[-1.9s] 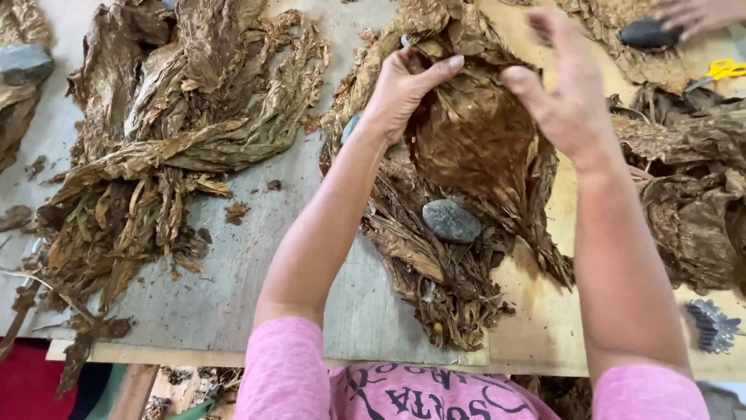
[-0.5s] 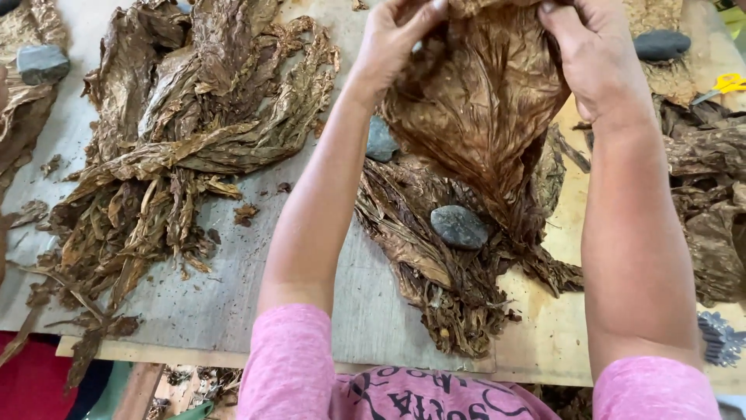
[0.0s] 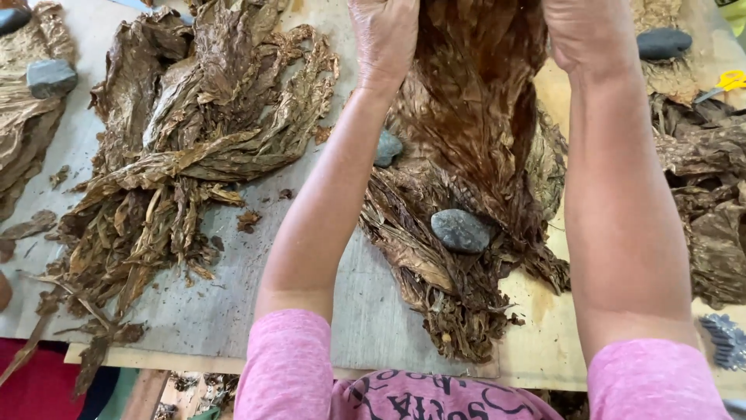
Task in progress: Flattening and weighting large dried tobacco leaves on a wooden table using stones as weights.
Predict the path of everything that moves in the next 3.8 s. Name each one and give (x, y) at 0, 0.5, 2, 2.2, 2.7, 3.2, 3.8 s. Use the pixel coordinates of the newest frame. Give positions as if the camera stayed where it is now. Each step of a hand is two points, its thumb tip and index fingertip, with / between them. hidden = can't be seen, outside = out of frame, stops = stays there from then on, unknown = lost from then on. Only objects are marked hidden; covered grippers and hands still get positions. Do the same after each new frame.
large dried tobacco leaf: (478, 76) (452, 69) (467, 82) (464, 88) (489, 79) (501, 80) (475, 107)
right hand: (482, 21)/outside (494, 66)/(500, 53) (558, 12)/(557, 37) (553, 29)/(552, 34) (602, 10)/(602, 35) (589, 17)/(602, 23) (519, 117)/(528, 131)

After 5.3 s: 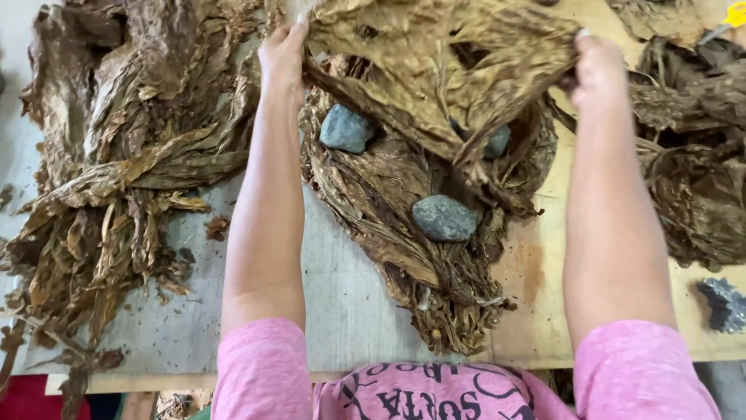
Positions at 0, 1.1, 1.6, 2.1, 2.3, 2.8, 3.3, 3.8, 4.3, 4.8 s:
large dried tobacco leaf: (449, 58) (457, 86) (471, 84) (478, 111) (471, 113) (493, 121) (464, 124) (449, 125) (445, 134) (457, 145)
oval speckled grey stone: (444, 218) (444, 218) (444, 218) (444, 218) (444, 218) (444, 218) (444, 218) (444, 218) (465, 213) (568, 215)
left hand: (311, 18)/(299, 33) (375, 93)/(380, 93) (422, 105)/(414, 109) (458, 80)/(466, 90) (461, 66)/(456, 69) (482, 105)/(459, 114) (440, 132)/(420, 133) (428, 116)/(413, 114) (437, 163)/(425, 163) (451, 193)/(436, 160)
right hand: (578, 33)/(572, 40) (542, 74)/(533, 72) (536, 71)/(554, 70) (540, 74)/(532, 70) (521, 166)/(513, 159) (510, 90)/(518, 91) (513, 138)/(518, 135) (471, 192)/(460, 159) (459, 235)/(459, 187) (546, 237)/(562, 186)

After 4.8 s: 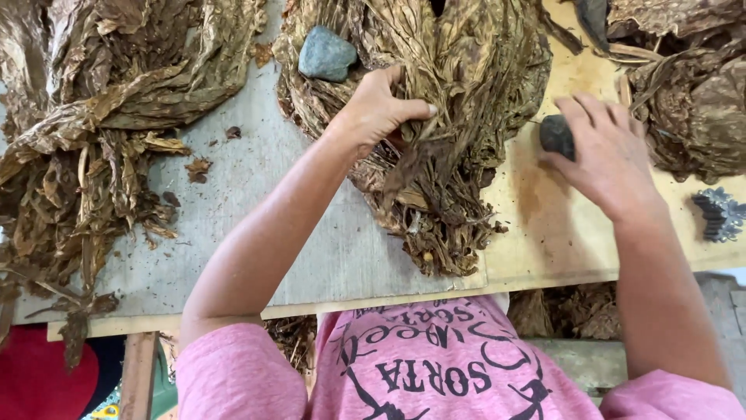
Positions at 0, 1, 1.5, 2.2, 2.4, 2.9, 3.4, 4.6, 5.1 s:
large dried tobacco leaf: (441, 61) (423, 42) (424, 59) (410, 74) (408, 70) (401, 41) (387, 55) (376, 56) (390, 43)
angular blue-grey stone: (326, 54) (326, 54) (326, 54) (326, 54) (326, 54) (326, 54) (326, 54) outside (317, 60)
left hand: (436, 114)/(420, 83) (395, 66)/(373, 50) (393, 87)/(388, 76) (369, 153)/(362, 143) (365, 151)/(362, 140) (351, 90)/(341, 90) (290, 119)/(285, 121) (306, 106)/(311, 104) (288, 125)/(291, 121)
right hand: (539, 162)/(556, 105) (432, 105)/(430, 107) (468, 151)/(464, 144) (488, 228)/(461, 206) (508, 240)/(468, 187) (372, 61)/(366, 31) (360, 97)/(363, 63) outside (318, 84)/(314, 32)

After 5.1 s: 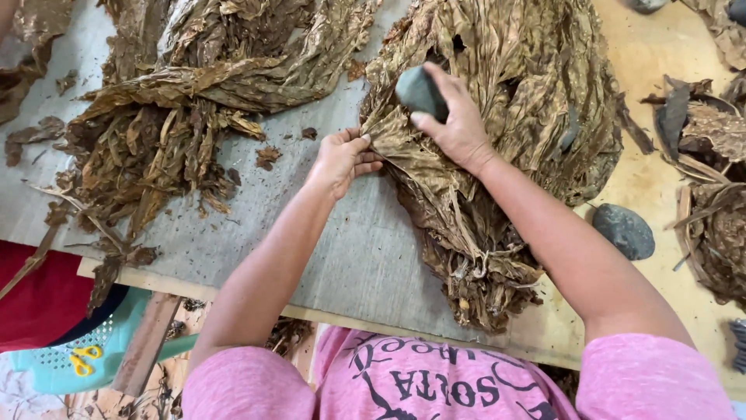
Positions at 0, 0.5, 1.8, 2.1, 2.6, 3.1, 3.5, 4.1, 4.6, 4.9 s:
large dried tobacco leaf: (480, 93) (480, 95) (503, 72) (503, 72) (503, 72) (503, 72) (503, 72) (499, 73) (503, 78) (500, 80)
oval speckled grey stone: (624, 231) (624, 231) (539, 186) (490, 188) (499, 199) stops
angular blue-grey stone: (421, 92) (396, 106) (404, 107) stops
chunky dark grey stone: (569, 131) (569, 131) (569, 131) (569, 131) (582, 121) (583, 116) (657, 132) (666, 143) stops
left hand: (366, 139)/(369, 136) (362, 140)/(361, 138) (498, 295)/(511, 238) (527, 250)/(505, 213) (537, 158)/(514, 111) (530, 159)/(509, 112) (527, 159)/(507, 113) unknown
right hand: (413, 113)/(423, 67) (395, 130)/(391, 92) (525, 210)/(523, 161) (503, 204)/(481, 171) (571, 137)/(582, 105) (551, 138)/(571, 91) (631, 152)/(681, 121) (565, 113)/(556, 123) (577, 117)/(585, 114) (605, 135)/(610, 128)

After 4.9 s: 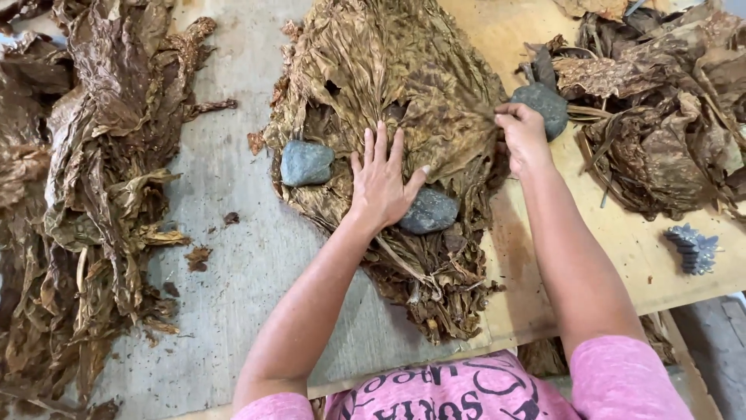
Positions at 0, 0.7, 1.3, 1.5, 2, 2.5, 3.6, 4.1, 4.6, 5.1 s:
chunky dark grey stone: (541, 110) (541, 110) (541, 110) (541, 110) (541, 110) (541, 110) (541, 110) (541, 110) (534, 99) (471, 80)
left hand: (429, 172)/(400, 133) (443, 89)/(431, 61) (417, 92)/(400, 61) (416, 93)/(400, 62) stops
right hand: (497, 115)/(499, 107) (468, 75)/(470, 80) (472, 119)/(485, 119) (490, 134)/(489, 134) (505, 132)/(509, 134) (492, 91)/(491, 89) (473, 70)/(470, 55) (462, 116)/(466, 93) (513, 122)/(543, 82) (450, 95)/(471, 63)

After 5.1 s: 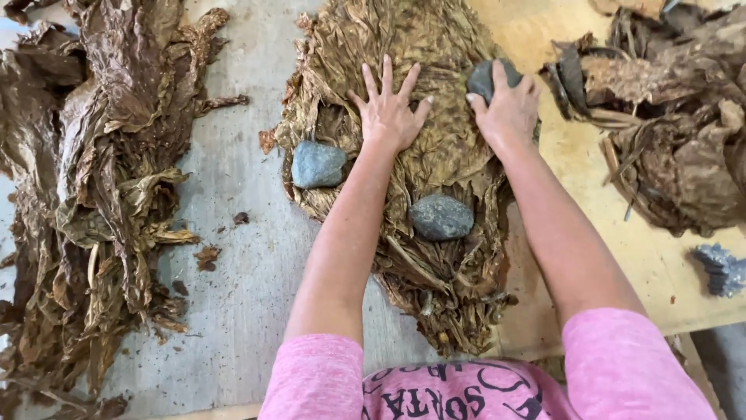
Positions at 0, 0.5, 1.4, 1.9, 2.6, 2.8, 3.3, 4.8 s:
angular blue-grey stone: (318, 165) (318, 165) (318, 165) (318, 165) (318, 165) (314, 169) (341, 90) (339, 146)
left hand: (431, 97)/(416, 62) (408, 60)/(392, 43) (297, 68)/(283, 90) (296, 50)/(282, 62) (296, 84)/(293, 89) (293, 87)/(287, 85) (279, 100)/(275, 97) (357, 15)/outside
right hand: (470, 97)/(494, 62) (468, 99)/(492, 70) (355, 113)/(357, 64) (353, 127)/(358, 90) (321, 139)/(321, 104) (318, 198)/(296, 151) (334, 118)/(325, 74) (328, 179)/(322, 151)

